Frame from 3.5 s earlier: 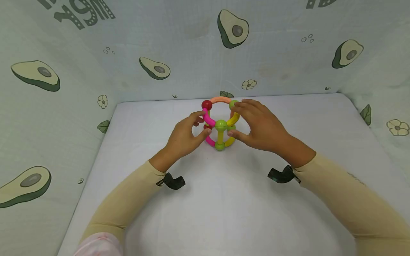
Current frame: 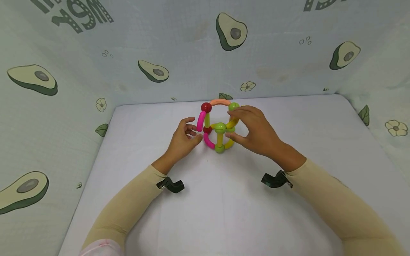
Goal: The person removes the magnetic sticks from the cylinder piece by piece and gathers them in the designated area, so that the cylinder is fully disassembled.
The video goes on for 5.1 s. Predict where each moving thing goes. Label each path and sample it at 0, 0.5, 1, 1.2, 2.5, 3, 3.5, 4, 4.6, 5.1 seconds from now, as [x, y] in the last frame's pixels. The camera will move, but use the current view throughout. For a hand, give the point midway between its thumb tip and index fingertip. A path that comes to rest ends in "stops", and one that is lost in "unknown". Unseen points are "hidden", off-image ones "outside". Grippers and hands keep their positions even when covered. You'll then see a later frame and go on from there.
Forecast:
pink curved magnetic stick: [201, 121] [201, 121] [201, 121] [201, 121] [205, 129] [207, 132] [212, 133] [218, 134] [227, 133] [232, 131]
peach curved magnetic stick: [220, 102] [220, 102] [220, 102] [220, 102] [213, 104] [211, 105] [208, 106] [205, 109] [205, 116] [206, 119]
red magnetic ball: [206, 107] [206, 107] [206, 107] [206, 107] [204, 114] [204, 117] [205, 120] [208, 123] [213, 127] [218, 128]
light green straight magnetic stick: [208, 120] [208, 120] [208, 120] [208, 120] hidden hidden [206, 132] [209, 134] [214, 138] [219, 139]
left hand: [205, 127] [207, 134] [212, 136] [213, 135] [212, 139] [213, 142] [213, 144] [214, 148] [219, 152] [223, 155]
right hand: [235, 125] [252, 133] [242, 143] [239, 144] [237, 143] [240, 142] [244, 140] [247, 139] [247, 137] [246, 136]

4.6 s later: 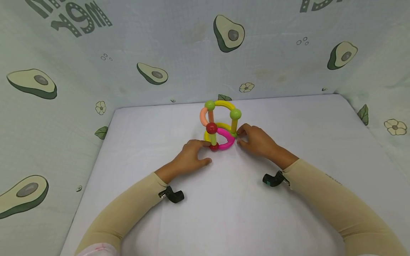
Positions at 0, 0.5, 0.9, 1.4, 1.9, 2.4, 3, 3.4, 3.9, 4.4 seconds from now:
pink curved magnetic stick: [226, 134] [231, 132] [233, 132] [233, 132] [235, 134] [234, 139] [233, 141] [241, 138] [252, 135] [262, 133]
red magnetic ball: [211, 128] [217, 129] [219, 130] stops
left hand: [218, 153] [223, 156] [223, 155] [222, 133] [230, 132] [231, 131] [232, 130] [229, 130] stops
right hand: [247, 138] [245, 136] [247, 135] [245, 134] [244, 139] [242, 145] [237, 145] [244, 141] [256, 138] [267, 136]

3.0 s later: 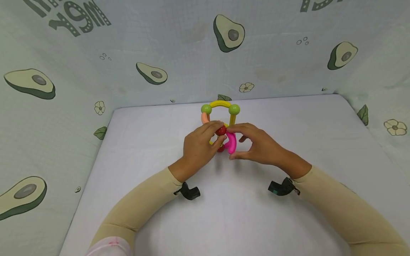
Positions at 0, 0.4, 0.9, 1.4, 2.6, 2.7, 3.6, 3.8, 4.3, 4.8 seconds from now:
pink curved magnetic stick: [233, 142] [241, 138] [252, 135] [262, 134] [275, 135] [276, 136] [279, 139] stops
left hand: [232, 131] [229, 131] [228, 132] [229, 132] [228, 132] [228, 132] [227, 133] [224, 132] [212, 126] [213, 126]
right hand: [237, 145] [244, 142] [257, 138] [267, 136] [281, 137] [281, 138] [284, 141] [283, 139] [266, 138] [251, 140]

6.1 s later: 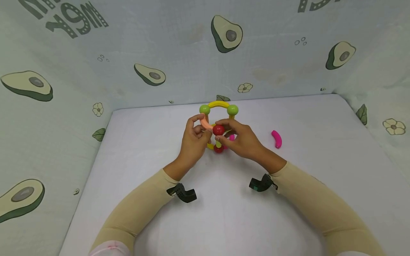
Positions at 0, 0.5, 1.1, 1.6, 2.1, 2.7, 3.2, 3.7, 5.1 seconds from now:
red magnetic ball: [218, 130] [218, 130] [218, 131] [219, 130] [219, 130] [219, 130] [219, 130] [219, 130] [250, 120]
left hand: [215, 123] [214, 122] [211, 122] [210, 125] [208, 128] [220, 146] [230, 143] stops
right hand: [225, 132] [224, 132] [224, 132] [225, 132] [225, 132] [225, 133] [225, 132] [226, 132] [259, 120]

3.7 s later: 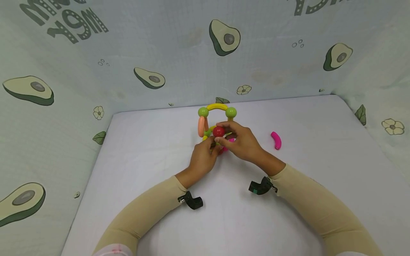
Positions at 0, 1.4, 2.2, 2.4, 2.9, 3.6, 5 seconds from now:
red magnetic ball: [218, 132] [249, 121] [254, 118] [254, 116] [252, 115] [249, 115] [247, 111]
right hand: [225, 134] [258, 121] [264, 116] [264, 116] [261, 114] [258, 114] [256, 109]

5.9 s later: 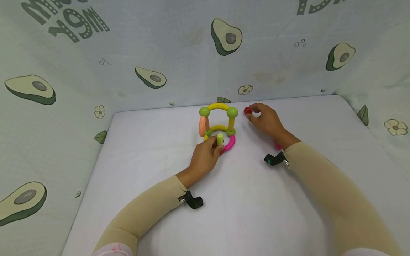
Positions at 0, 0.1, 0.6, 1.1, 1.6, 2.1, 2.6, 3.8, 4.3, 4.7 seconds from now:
light green straight magnetic stick: [220, 140] [220, 140] [220, 141] [220, 142] [220, 142] [219, 141] [221, 139] [222, 138] [227, 138] [230, 139]
right hand: [257, 112] [257, 114] [251, 129] [241, 140] [231, 148] [227, 150] [228, 150] [229, 147] [238, 143] [244, 142]

